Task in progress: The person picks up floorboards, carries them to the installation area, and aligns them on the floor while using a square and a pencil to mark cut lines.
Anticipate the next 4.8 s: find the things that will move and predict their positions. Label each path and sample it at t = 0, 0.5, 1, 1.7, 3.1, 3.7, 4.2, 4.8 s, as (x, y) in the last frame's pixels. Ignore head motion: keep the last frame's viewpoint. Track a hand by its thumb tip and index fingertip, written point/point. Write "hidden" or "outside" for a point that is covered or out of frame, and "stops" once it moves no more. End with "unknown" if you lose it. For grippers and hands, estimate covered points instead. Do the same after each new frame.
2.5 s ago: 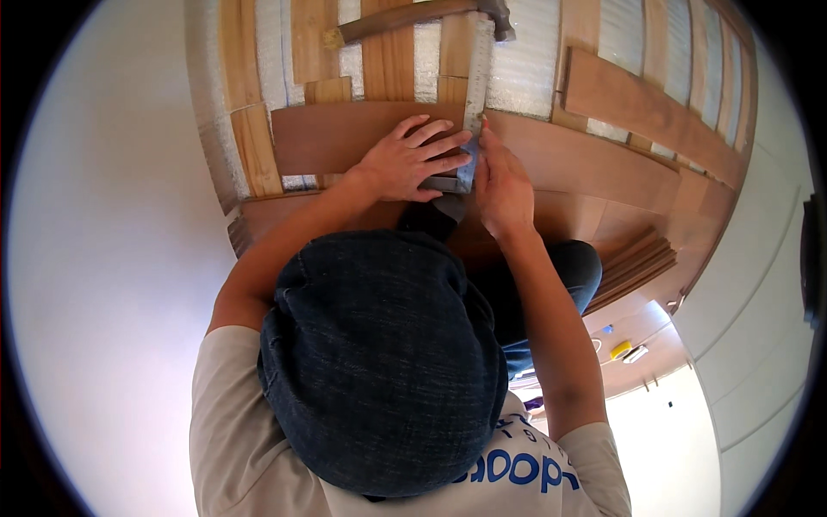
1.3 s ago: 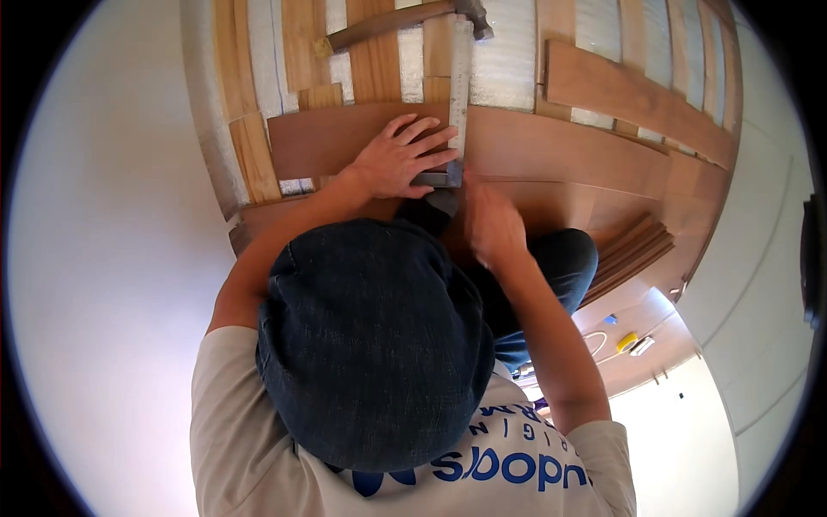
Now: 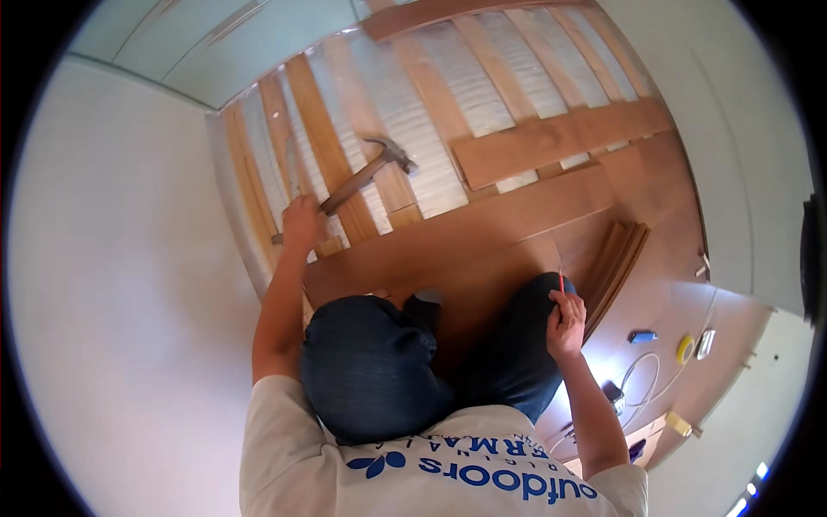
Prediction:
brown wooden floorboard: (465, 233) (465, 233) (465, 233) (465, 233) (465, 233) (469, 191) (502, 208) (539, 157)
metal try square: (292, 187) (304, 167) (295, 209) (295, 209) (295, 209) (295, 209) (295, 209) hidden
red pencil: (562, 286) (561, 281) (572, 280) (566, 283) (551, 283) (558, 268) (635, 282) (627, 292)
left hand: (318, 217)/(314, 200) (328, 184)/(319, 172) (294, 280)/(291, 278) (345, 344)/(342, 343) (344, 332)/(341, 328) (342, 251)/(343, 247) (454, 230)/(434, 213) (501, 157)/(481, 153)
right hand: (557, 307)/(554, 293) (557, 305)/(554, 290) (567, 306)/(563, 289) (560, 302)/(557, 289) (555, 304)/(560, 284) (550, 290)/(544, 280) (611, 287)/(626, 274) (603, 297)/(617, 284)

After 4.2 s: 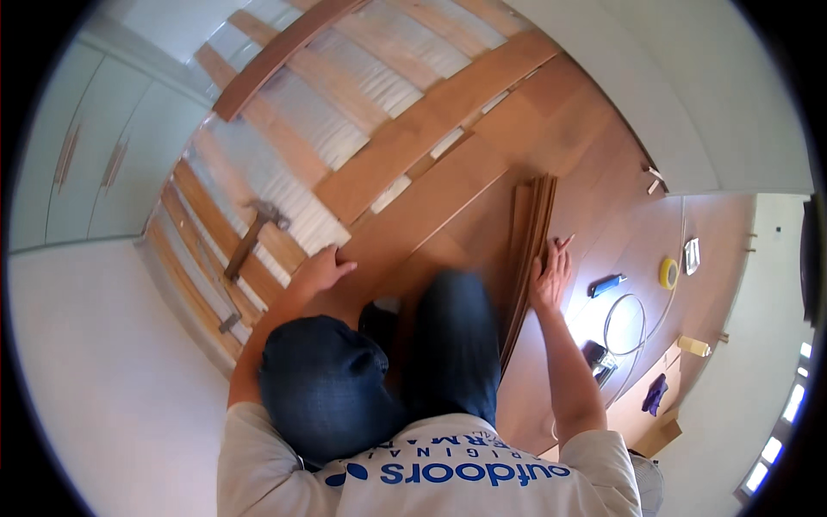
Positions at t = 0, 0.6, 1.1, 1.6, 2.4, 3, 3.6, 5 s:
brown wooden floorboard: (403, 220) (419, 154) (440, 117) (436, 110) (380, 32) (478, 367) (696, 260) (776, 183)
red pencil: (565, 244) (560, 258) (558, 267) hidden hidden hidden hidden hidden
left hand: (354, 264)/(336, 253) (365, 181)/(349, 183) (442, 95)/(423, 86) (458, 104)/(447, 100) (297, 150)/(306, 112) outside/(290, 417) (725, 307)/(700, 257) (790, 207)/(780, 192)
right hand: (538, 259)/(551, 239) (533, 273)/(546, 253) (531, 280)/(544, 261) (530, 278)/(541, 258) (525, 275)/(545, 252) outside (682, 498)/(670, 498) (799, 274)/(795, 277)

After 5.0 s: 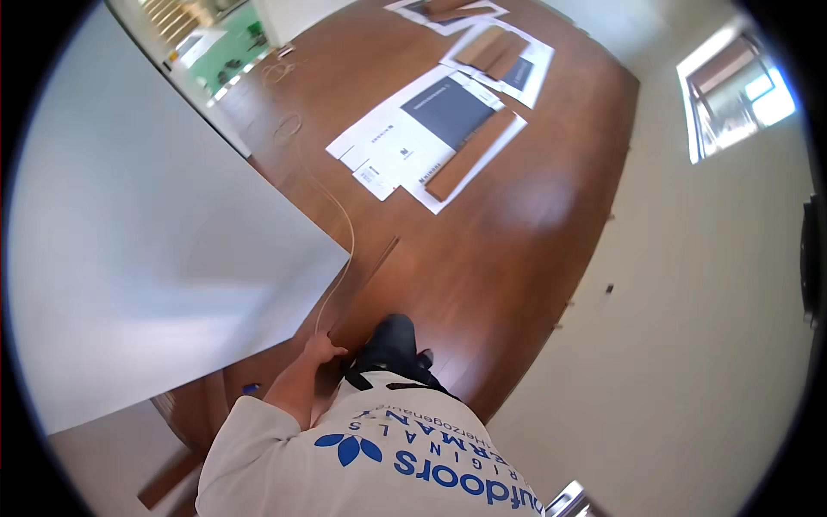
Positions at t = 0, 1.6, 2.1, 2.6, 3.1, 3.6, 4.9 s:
brown wooden floorboard: (355, 317) (276, 125) (256, 91) (228, 68) (216, 51) (209, 54) (208, 56)
red pencil: hidden hidden hidden hidden (228, 0) outside outside
left hand: (346, 350)/(329, 335) (286, 127)/(279, 145) (271, 84)/(266, 100) (238, 61)/(232, 73) (225, 41)/(219, 51) (219, 45)/(216, 53) (215, 48)/(212, 54)
right hand: (502, 403)/(497, 404) (406, 71)/(411, 75) (316, 2)/(319, 2) (259, 5)/(262, 7) (230, 4)/(229, 4) outside outside

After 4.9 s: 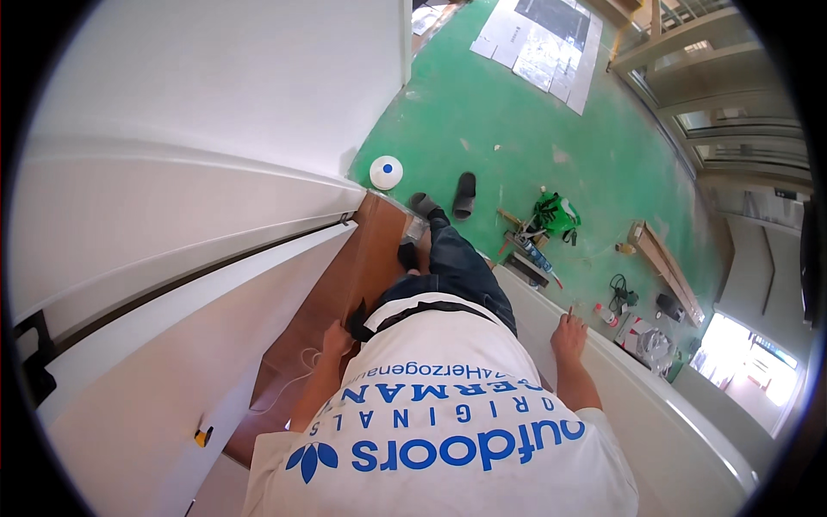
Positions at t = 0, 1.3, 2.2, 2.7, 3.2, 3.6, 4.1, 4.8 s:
brown wooden floorboard: (366, 284) (370, 257) (393, 220) (439, 161) (463, 132) (454, 111) (530, 83) (675, 118)
red pencil: (569, 314) (564, 307) (560, 299) (563, 297) (564, 306) (590, 271) (591, 248) hidden
left hand: (353, 331)/(345, 323) (364, 299)/(344, 286) (374, 269)/(361, 259) (418, 198)/(403, 193) (438, 159)/(421, 152) (434, 135)/(416, 126) (523, 98)/(501, 87) (670, 106)/(657, 93)
right hand: (564, 326)/(566, 320) (558, 323)/(560, 315) (550, 312)/(553, 305) (553, 303)/(553, 301) (554, 308)/(555, 306) (578, 273)/(578, 271) (585, 245)/(584, 243) (666, 217)/(664, 221)

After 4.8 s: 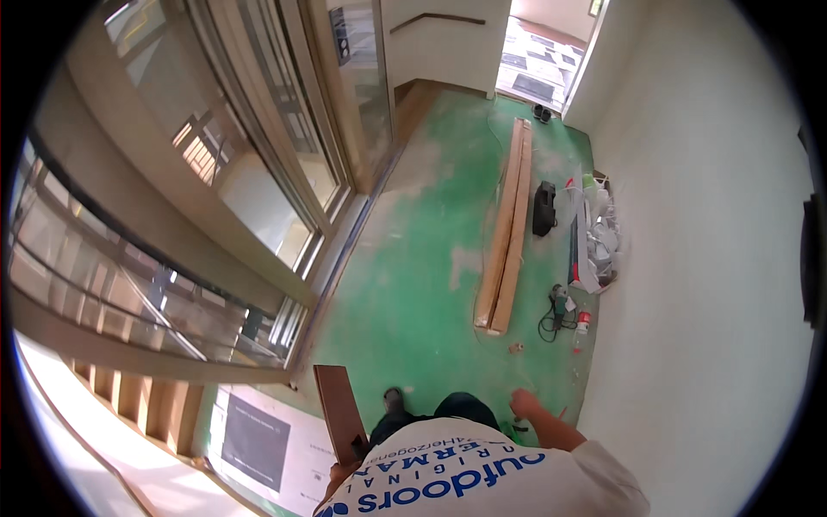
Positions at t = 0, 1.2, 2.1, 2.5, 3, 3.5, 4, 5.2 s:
brown wooden floorboard: (342, 420) (405, 128) (474, 82) (488, 72) (496, 57) (499, 42) (501, 37) (481, 18)
left hand: (351, 467)/(337, 474) (405, 137)/(394, 139) (471, 82)/(462, 83) (485, 70)/(476, 70) (500, 57)/(494, 59) (505, 43)/(498, 44) (506, 36)/(501, 38) (485, 17)/(482, 18)
right hand: (492, 404)/(496, 401) (509, 217)/(512, 222) (533, 115)/(536, 121) (541, 95)/(542, 99) (545, 62)/(545, 64) (551, 65)/(551, 67) (541, 42)/(541, 43) (515, 26)/(516, 28)

